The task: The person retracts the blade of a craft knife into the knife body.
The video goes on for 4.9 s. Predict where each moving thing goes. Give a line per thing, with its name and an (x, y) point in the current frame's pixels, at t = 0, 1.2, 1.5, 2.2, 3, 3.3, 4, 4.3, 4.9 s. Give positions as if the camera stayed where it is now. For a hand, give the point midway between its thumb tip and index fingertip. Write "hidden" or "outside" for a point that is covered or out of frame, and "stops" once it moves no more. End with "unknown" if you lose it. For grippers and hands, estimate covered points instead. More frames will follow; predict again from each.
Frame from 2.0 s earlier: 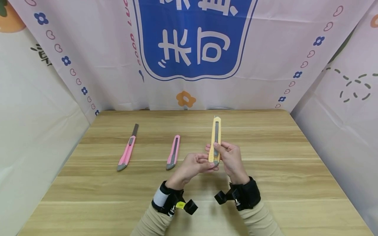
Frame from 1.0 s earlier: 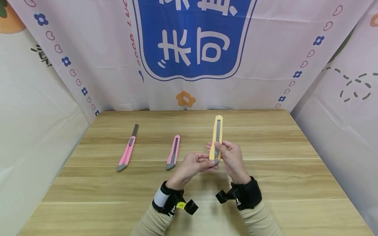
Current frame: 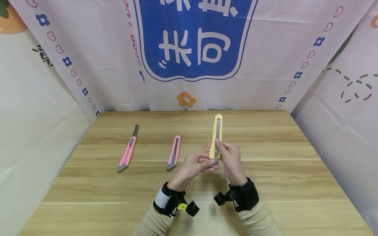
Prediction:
yellow craft knife: (217, 138) (216, 139) (216, 139) (217, 137) (210, 140) (208, 140) (162, 140) (154, 146) (151, 151)
left hand: (210, 161) (210, 160) (210, 160) (206, 155) (204, 153) (201, 153) (157, 152) (148, 157) (146, 162)
right hand: (209, 140) (208, 142) (208, 142) (208, 141) (202, 145) (201, 144) (206, 142) stops

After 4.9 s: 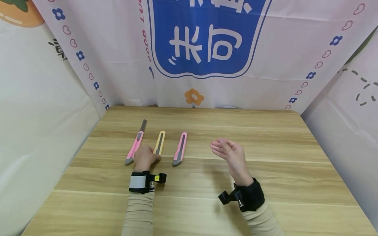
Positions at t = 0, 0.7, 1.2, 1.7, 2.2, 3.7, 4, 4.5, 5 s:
larger bright pink craft knife: (135, 147) (135, 147) (136, 147) (136, 147) (141, 138) (207, 150) (212, 147) (216, 152) (221, 160)
left hand: (153, 157) (152, 155) (130, 150) (132, 153) (138, 142) (203, 159) (205, 160) (211, 174) (213, 181)
right hand: (213, 140) (212, 141) (212, 141) (213, 141) (212, 142) (206, 144) (211, 143) (212, 141) (216, 138)

